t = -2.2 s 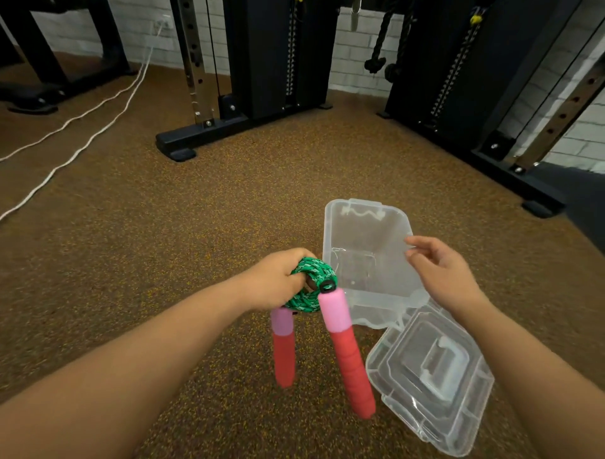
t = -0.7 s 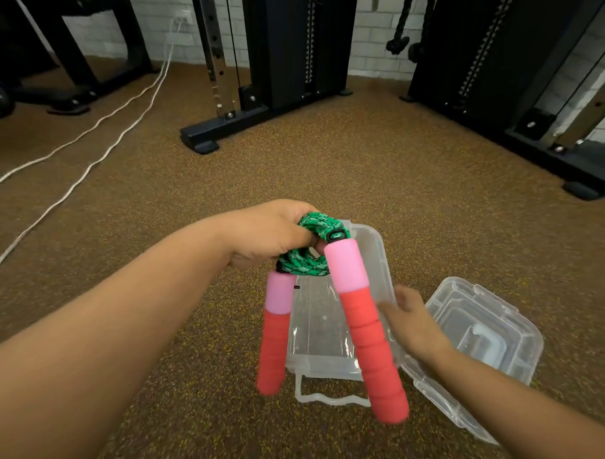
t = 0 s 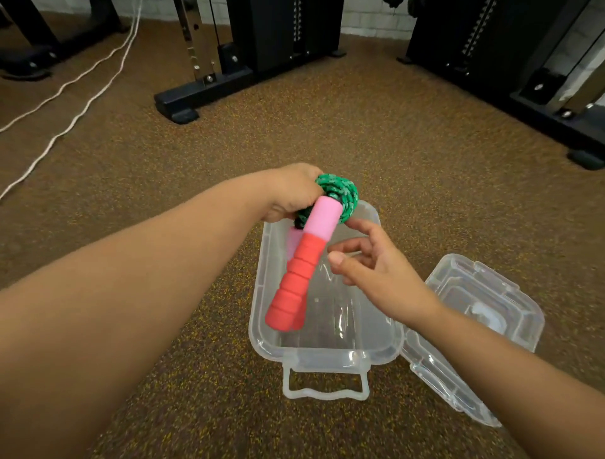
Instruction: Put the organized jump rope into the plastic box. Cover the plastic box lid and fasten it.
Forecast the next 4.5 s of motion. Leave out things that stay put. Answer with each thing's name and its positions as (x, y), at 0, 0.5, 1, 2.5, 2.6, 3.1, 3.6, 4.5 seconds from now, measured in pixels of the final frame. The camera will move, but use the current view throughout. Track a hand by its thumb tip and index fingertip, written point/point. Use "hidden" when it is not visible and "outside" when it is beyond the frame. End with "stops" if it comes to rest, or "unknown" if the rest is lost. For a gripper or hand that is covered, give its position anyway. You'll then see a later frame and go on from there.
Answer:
green jump rope with red and pink handles: (316, 237) (311, 274) (313, 294) (317, 289) stops
clear plastic lid with handle: (473, 331) (473, 331) (473, 331) (473, 331) (473, 331) (473, 331) (480, 327) (521, 236)
left hand: (320, 203)/(335, 198) (307, 243)/(319, 246) (314, 261)/(311, 259) (445, 288)/(464, 249) (473, 312)/(493, 276) (455, 417)/(464, 361) (466, 405)/(484, 355) (466, 234)/(436, 208)
right hand: (328, 258)/(339, 218) (307, 267)/(346, 230) (329, 293)/(346, 250) (474, 313)/(452, 284) (485, 352)/(461, 322) (500, 447)/(474, 386) (524, 413)/(484, 363) outside

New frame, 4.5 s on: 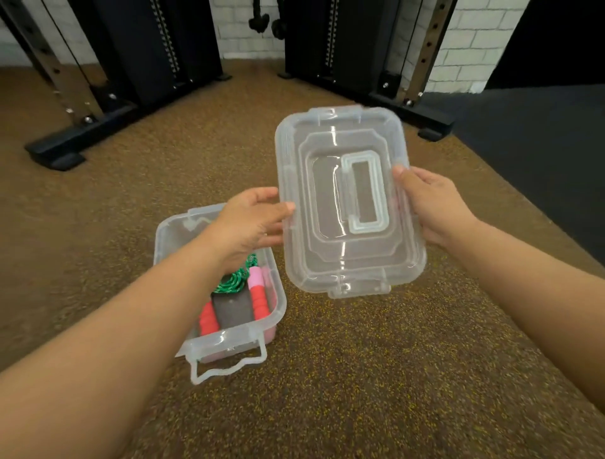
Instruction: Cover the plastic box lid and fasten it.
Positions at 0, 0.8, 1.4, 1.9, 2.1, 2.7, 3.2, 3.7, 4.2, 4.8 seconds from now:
green jump rope with red and pink handles: (234, 292) (234, 292) (234, 292) (234, 292) (234, 292) (234, 292) (234, 292) (234, 292) (226, 292) (218, 299)
clear plastic box: (222, 286) (222, 286) (222, 286) (222, 286) (222, 286) (222, 286) (222, 286) (222, 286) (226, 287) (221, 299)
clear plastic lid with handle: (348, 201) (214, 267) (215, 269) (214, 272) (215, 272) (202, 273) (209, 273) (207, 272) (219, 272) (216, 287)
left hand: (293, 208)/(279, 194) (157, 270)/(163, 274) (161, 272)/(164, 267) (166, 283)/(159, 269) (165, 285)/(154, 266) (189, 316)/(199, 272) (200, 384)/(207, 309) (191, 361)/(209, 296) (166, 260)/(154, 246) (166, 251)/(148, 228)
right hand: (395, 170)/(384, 174) (259, 237)/(242, 236) (258, 239)/(248, 232) (260, 247)/(245, 241) (260, 246)/(247, 236) (225, 339)/(215, 297) (239, 365)/(224, 311) (239, 341)/(224, 309) (254, 242)/(267, 225) (246, 241)/(247, 240)

